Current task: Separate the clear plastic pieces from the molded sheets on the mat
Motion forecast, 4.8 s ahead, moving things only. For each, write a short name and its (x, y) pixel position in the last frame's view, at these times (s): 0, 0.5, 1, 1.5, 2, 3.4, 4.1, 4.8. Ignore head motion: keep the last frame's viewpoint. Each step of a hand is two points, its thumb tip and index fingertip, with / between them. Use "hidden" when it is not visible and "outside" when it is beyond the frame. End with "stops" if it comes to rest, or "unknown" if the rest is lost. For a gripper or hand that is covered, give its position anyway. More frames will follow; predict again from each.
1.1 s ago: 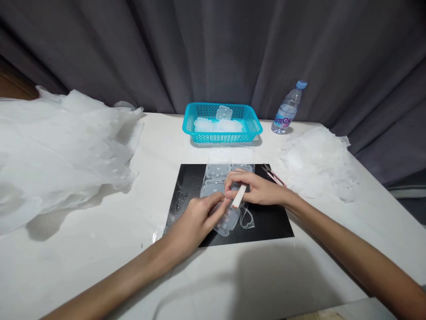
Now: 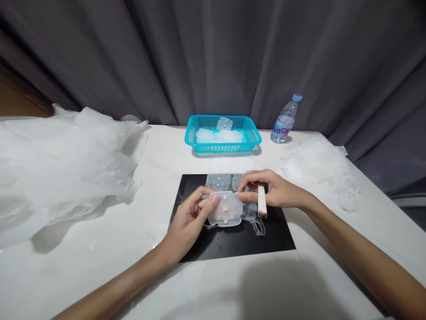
white craft knife: (262, 200) (260, 193) (258, 176) (244, 131) (256, 234) (273, 209) (271, 216) (278, 208)
translucent molded plastic sheet: (231, 189) (231, 189) (231, 189) (231, 189) (230, 198) (235, 217) stops
clear square plastic piece: (226, 208) (227, 201) (231, 181) (224, 134) hidden hidden hidden hidden
left hand: (218, 198)/(218, 203) (215, 194)/(219, 198) (220, 203)/(223, 198) (217, 230)/(211, 225) (222, 239)/(215, 246) (247, 213)/(245, 194) stops
right hand: (239, 199)/(242, 200) (237, 192)/(242, 194) (239, 170)/(242, 172) (241, 133)/(238, 133) (260, 220)/(258, 226) (249, 207)/(252, 210) (251, 209)/(250, 211) (253, 207)/(254, 208)

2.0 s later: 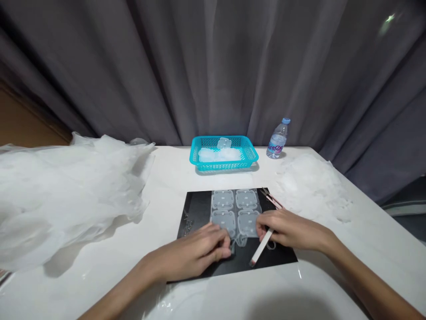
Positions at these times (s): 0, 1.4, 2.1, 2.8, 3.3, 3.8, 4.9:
white craft knife: (262, 247) (275, 221) (274, 228) (279, 220) (282, 223) (282, 220) (289, 191)
translucent molded plastic sheet: (236, 212) (241, 231) stops
clear square plastic piece: hidden (250, 201) (250, 201) (250, 201) (250, 201) (250, 201) (252, 186)
left hand: (231, 252)/(224, 260) (251, 227)/(248, 208) (252, 227)/(247, 210) (253, 228)/(248, 207) (253, 228)/(248, 208) (253, 230)/(248, 207) (250, 210)/(239, 188)
right hand: (264, 233)/(263, 239) (254, 220)/(256, 223) (255, 222)/(254, 224) (257, 220)/(258, 221) (260, 219)/(259, 221) (260, 218)/(261, 220) (264, 183)/(261, 186)

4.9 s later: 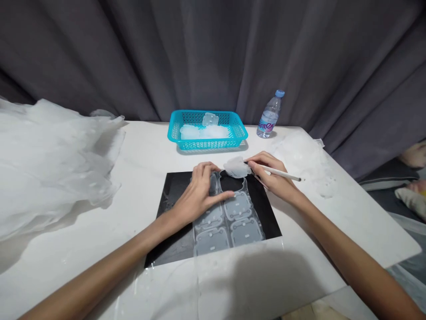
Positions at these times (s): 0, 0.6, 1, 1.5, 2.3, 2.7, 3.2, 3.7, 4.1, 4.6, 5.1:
white craft knife: (276, 172) (247, 173) (229, 176) (239, 166) (242, 163) (237, 171) (239, 170) (232, 120) (240, 169) (235, 191) (231, 194)
clear square plastic piece: (237, 167) (223, 191) (225, 192) (219, 185) (220, 190) (219, 187) (219, 189) (213, 131) hidden hidden hidden
left hand: (234, 192)/(223, 169) (225, 187)/(225, 186) (227, 190)/(223, 200) (217, 177)/(212, 186) (227, 182)/(223, 186) (224, 175)/(220, 181) (222, 173)/(220, 180) (206, 194)/(203, 181) (210, 207)/(215, 184) (209, 210)/(211, 183) (210, 210)/(212, 183)
right hand: (250, 163)/(247, 166) (232, 165)/(231, 175) (226, 175)/(225, 178) (228, 172)/(235, 181) (250, 162)/(245, 160) (226, 182)/(231, 181) (225, 181)/(231, 182) (232, 122)/(228, 129) (230, 165)/(219, 173) (217, 194)/(211, 191) (216, 196)/(208, 198)

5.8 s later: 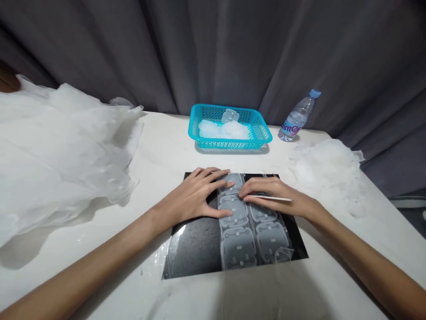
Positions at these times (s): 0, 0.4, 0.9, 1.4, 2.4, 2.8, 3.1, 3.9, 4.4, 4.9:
white craft knife: (268, 198) (259, 212) (275, 156) (279, 188) (244, 163) (245, 173) (251, 167) (259, 173) (250, 171) (245, 171)
clear square plastic piece: (231, 184) (231, 184) (247, 156) (226, 185) (226, 190) (230, 192) (230, 191) (229, 182) (223, 185) (226, 192)
left hand: (231, 215)/(233, 183) (231, 210)/(233, 184) (230, 197)/(224, 164) (234, 176)/(230, 183) (228, 185)/(218, 195) (234, 187)/(231, 196) (230, 186)/(227, 195) (233, 175)/(227, 178) (236, 188)/(215, 172) (242, 191)/(233, 186)
right hand: (250, 200)/(243, 202) (242, 203)/(229, 198) (254, 148)/(249, 152) (247, 197)/(234, 203) (233, 163)/(237, 175) (234, 174)/(236, 181) (248, 161)/(248, 165) (242, 182)/(239, 171) (248, 178)/(251, 178) (248, 185)/(248, 194)

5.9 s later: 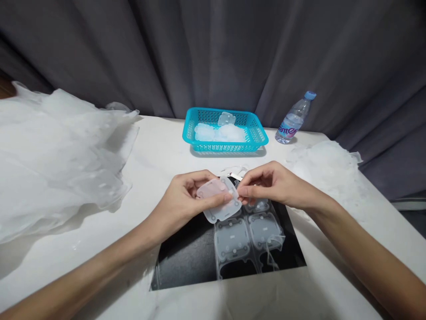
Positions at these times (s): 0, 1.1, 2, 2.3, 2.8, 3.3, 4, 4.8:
white craft knife: (236, 177) (236, 177) (236, 177) (236, 177) (251, 181) (252, 181) (308, 221) (291, 230)
clear square plastic piece: (219, 199) (223, 199) (242, 196) (331, 137) hidden hidden hidden hidden
left hand: (234, 198)/(224, 195) (232, 211)/(229, 199) (236, 208)/(234, 201) (238, 231)/(240, 201) (242, 219)/(243, 205) (253, 226)/(253, 198) stops
right hand: (237, 194)/(238, 201) (241, 201)/(242, 202) (255, 188)/(258, 191) (345, 136)/(349, 136) (263, 185)/(264, 180) (259, 188)/(260, 187) (267, 217)/(262, 217) (262, 219)/(255, 221)

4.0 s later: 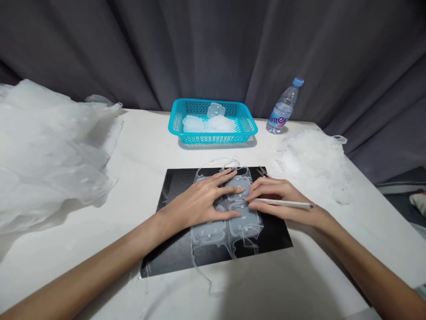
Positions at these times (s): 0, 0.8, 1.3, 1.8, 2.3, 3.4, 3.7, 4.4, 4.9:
white craft knife: (282, 204) (268, 213) (281, 204) (271, 211) (283, 205) (284, 206) (285, 206) (271, 211) (281, 167)
clear square plastic piece: (239, 189) (239, 189) (239, 189) (239, 189) (239, 189) (239, 189) (239, 189) (237, 186) (243, 167)
left hand: (239, 217)/(243, 190) (239, 217)/(242, 187) (240, 217)/(243, 187) (240, 217)/(242, 187) (240, 217)/(243, 186) (240, 217)/(244, 186) (241, 216)/(243, 186) (240, 205)/(240, 175) (238, 206)/(230, 160)
right hand: (252, 205)/(248, 205) (247, 207)/(242, 210) (258, 202)/(253, 205) (250, 206)/(243, 208) (260, 202)/(252, 206) (260, 202)/(253, 206) (260, 203)/(253, 205) (245, 202)/(237, 195) (252, 156)/(249, 162)

